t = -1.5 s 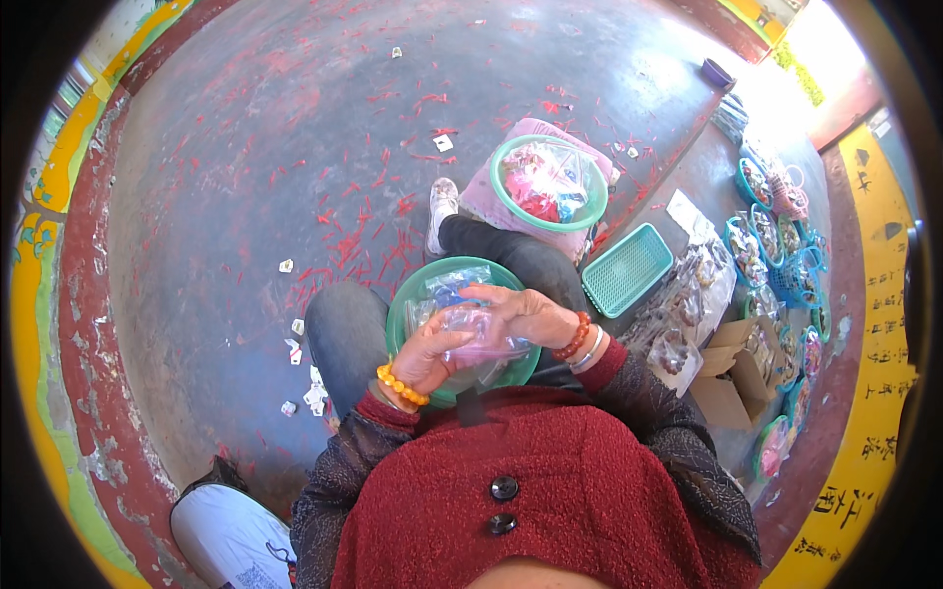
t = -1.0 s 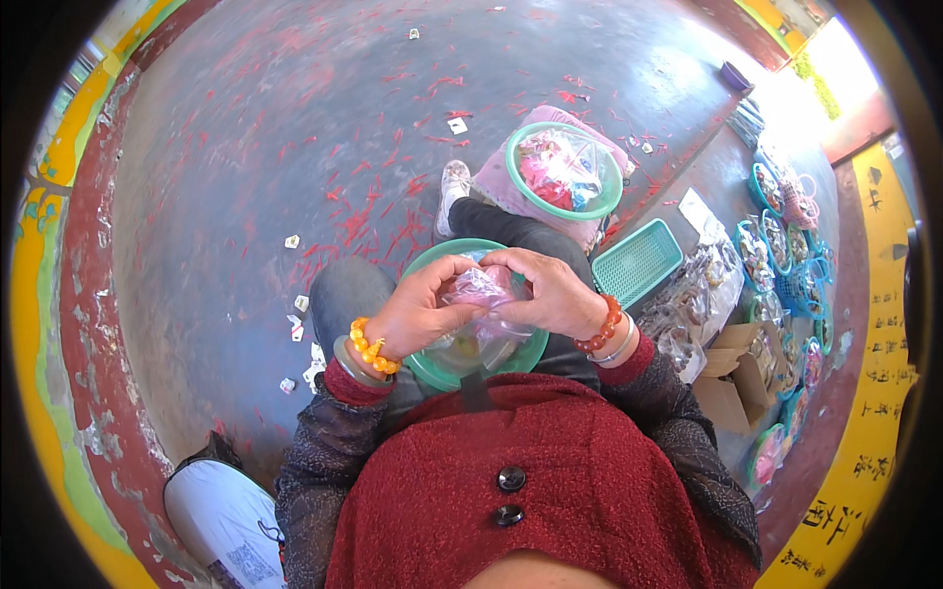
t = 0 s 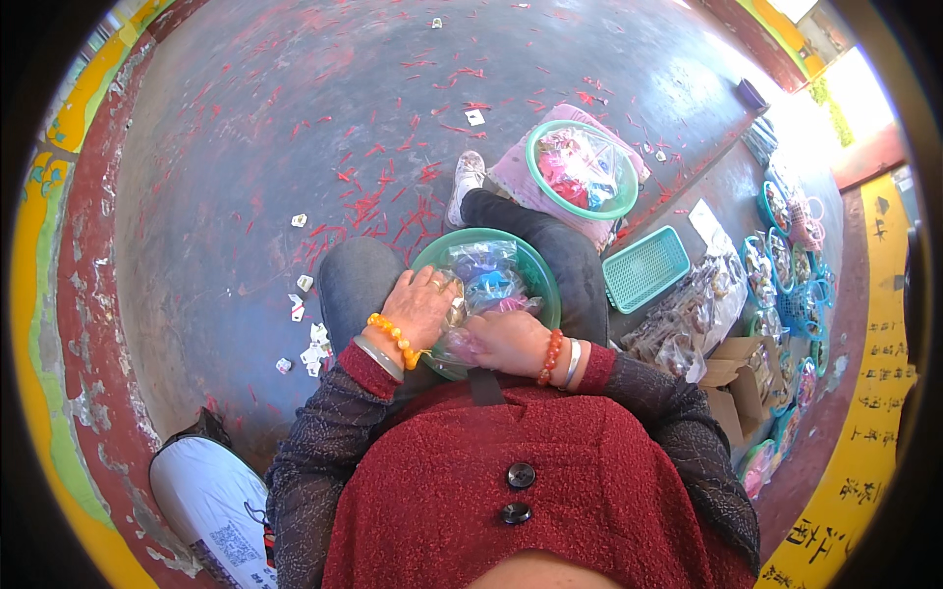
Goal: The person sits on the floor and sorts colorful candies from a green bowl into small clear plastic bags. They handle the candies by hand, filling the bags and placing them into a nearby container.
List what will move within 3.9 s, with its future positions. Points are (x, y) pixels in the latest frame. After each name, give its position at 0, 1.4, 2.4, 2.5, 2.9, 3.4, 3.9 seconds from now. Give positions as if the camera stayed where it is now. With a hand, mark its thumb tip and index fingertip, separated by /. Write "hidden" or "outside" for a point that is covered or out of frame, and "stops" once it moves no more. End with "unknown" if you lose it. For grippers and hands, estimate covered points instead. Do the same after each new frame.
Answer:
left hand: (437, 325)/(454, 283) (463, 377)/(467, 366) (456, 371)/(450, 370) (451, 341)/(435, 345) (423, 276)/(417, 282) (421, 272)/(419, 278) (429, 271)/(423, 281)
right hand: (474, 351)/(478, 332) (475, 342)/(481, 327) (513, 312)/(514, 302) (541, 280)/(541, 276) (593, 202)/(602, 193) (573, 180)/(576, 183) (621, 146)/(614, 141)

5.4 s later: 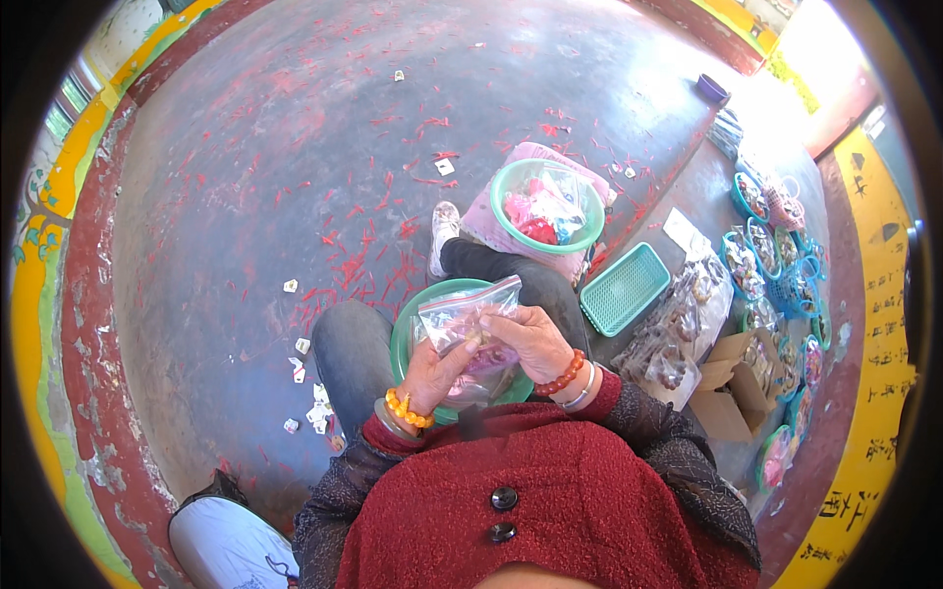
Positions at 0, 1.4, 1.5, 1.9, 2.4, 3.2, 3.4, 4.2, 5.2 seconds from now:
clear bag of pink and white pieces: (471, 324) (464, 337) (461, 340) (474, 359) (500, 275) (497, 311) (493, 310) (492, 313) (502, 318)
left hand: (476, 347)/(480, 315) (442, 322)/(438, 297) (441, 325)/(439, 302) (461, 344)/(461, 320) (378, 323)/(381, 303) unknown
right hand: (489, 322)/(473, 318) (471, 370)/(457, 332) (471, 372)/(457, 333) (480, 383)/(472, 349) (512, 279)/(509, 264) (505, 307)/(517, 298) (503, 321)/(515, 306) (503, 328)/(512, 314) (580, 220)/(578, 216)

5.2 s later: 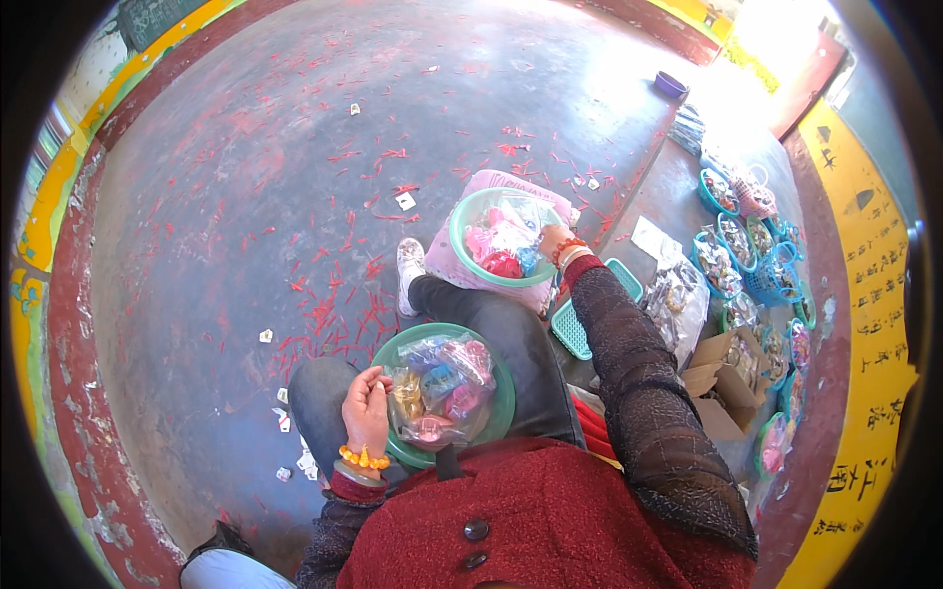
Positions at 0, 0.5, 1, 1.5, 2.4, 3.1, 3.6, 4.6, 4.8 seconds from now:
clear bag of red pieces: (502, 261) (505, 257) (481, 305) (451, 380) (453, 386) (443, 394) (416, 355) (408, 365) (405, 366)
left hand: (378, 383)/(379, 367) (382, 384)/(387, 370) (408, 390)/(404, 362) (436, 389)/(450, 378) (455, 405)/(450, 372) (455, 417)/(426, 362) (427, 376)/(409, 334) (403, 387)/(379, 373) (402, 386)/(374, 364)
right hand: (545, 244)/(542, 239) (532, 234)/(536, 230) (521, 257)/(494, 245) (479, 328)/(462, 326) (484, 344)/(469, 341) (463, 410)/(444, 369) (440, 360)/(419, 311) (408, 350)/(405, 341) (410, 353)/(403, 332)

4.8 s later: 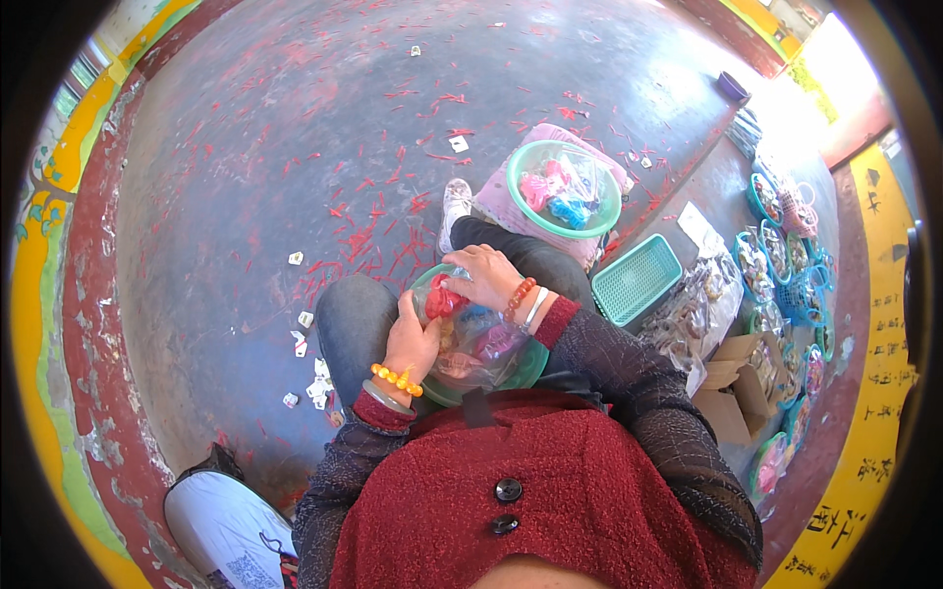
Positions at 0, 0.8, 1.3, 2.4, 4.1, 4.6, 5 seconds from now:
clear bag of bright pink pieces: (533, 190) (533, 190) (533, 190) (554, 177) (493, 321) (494, 323) (486, 304)
left hand: (437, 318)/(411, 291) (439, 324)/(427, 296) (406, 308)/(402, 287) (418, 304)/(419, 292) (494, 337)/(496, 305) (492, 339)/(488, 299) (495, 332)/(480, 279)
right hand: (450, 285)/(446, 263) (460, 309)/(447, 289) (600, 187)/(597, 183) (574, 167)/(575, 168) (529, 283)/(523, 285) (521, 326)/(519, 290) (513, 327)/(506, 279)

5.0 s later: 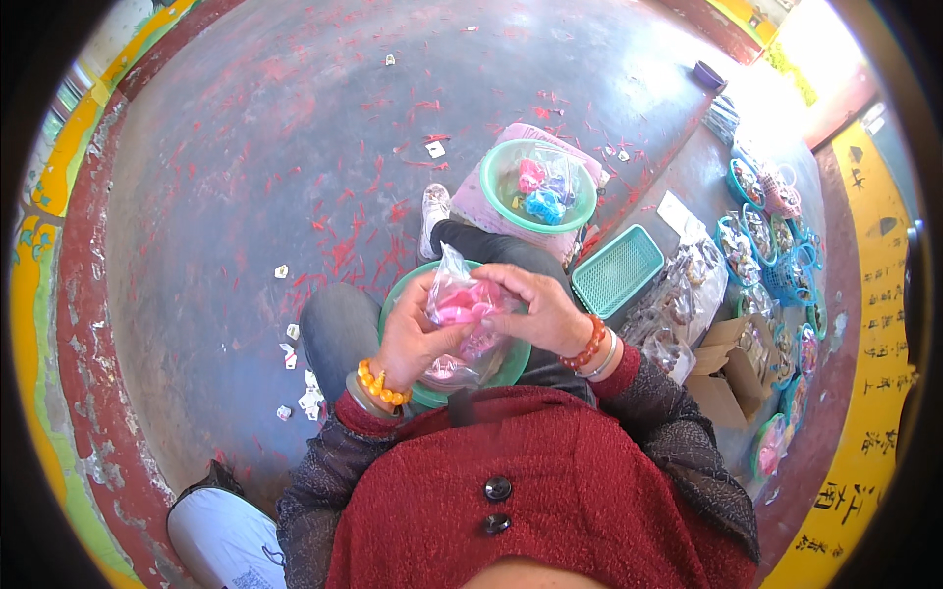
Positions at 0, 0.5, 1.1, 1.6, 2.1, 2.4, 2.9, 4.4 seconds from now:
clear bag of bright pink pieces: (461, 302) (484, 340) (495, 356) stops
red-orange bead bracelet: hidden hidden hidden (584, 358) (527, 333) (510, 327) (446, 310) hidden
left hand: (471, 328)/(454, 278) (476, 333)/(472, 301) (495, 346)/(492, 336) (492, 334)/(487, 320) (511, 356)/(506, 344) (486, 338)/(480, 331) (439, 319)/(441, 310) (382, 272)/(385, 267)
right hand: (489, 323)/(480, 276) (504, 337)/(507, 327) (508, 357)/(520, 345) (508, 308)/(506, 307) (467, 272)/(457, 275) (445, 313)/(437, 313) (474, 330)/(456, 332) (657, 220)/(655, 223)

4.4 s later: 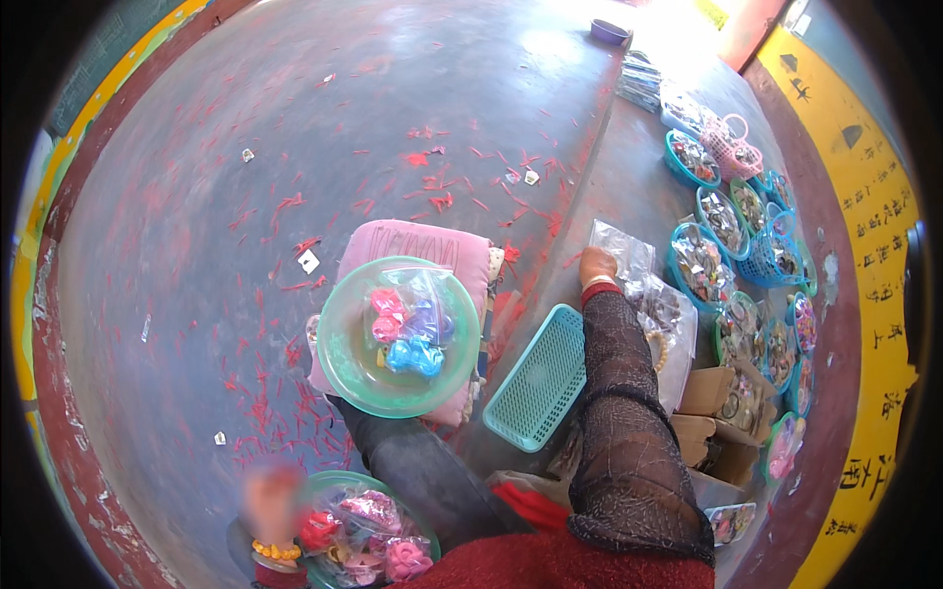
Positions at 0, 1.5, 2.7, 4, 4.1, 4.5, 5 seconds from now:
red-orange bead bracelet: hidden (278, 471) (303, 559) (276, 551) (275, 548) (297, 553) (334, 559)
small clear zip bag: (619, 247) (579, 251) (347, 580) (317, 560) (325, 559) outside outside
left hand: (275, 485)/(274, 481) (272, 477)/(269, 473) (298, 557)/(315, 544) (317, 566)/(311, 575) (314, 565)/(307, 574) outside outside
right hand: (589, 257)/(589, 259) (589, 267)/(592, 265) (376, 564)/(314, 542) (342, 565)/(345, 561) (352, 562)/(352, 557) outside/(304, 587) (344, 562)/(321, 551)

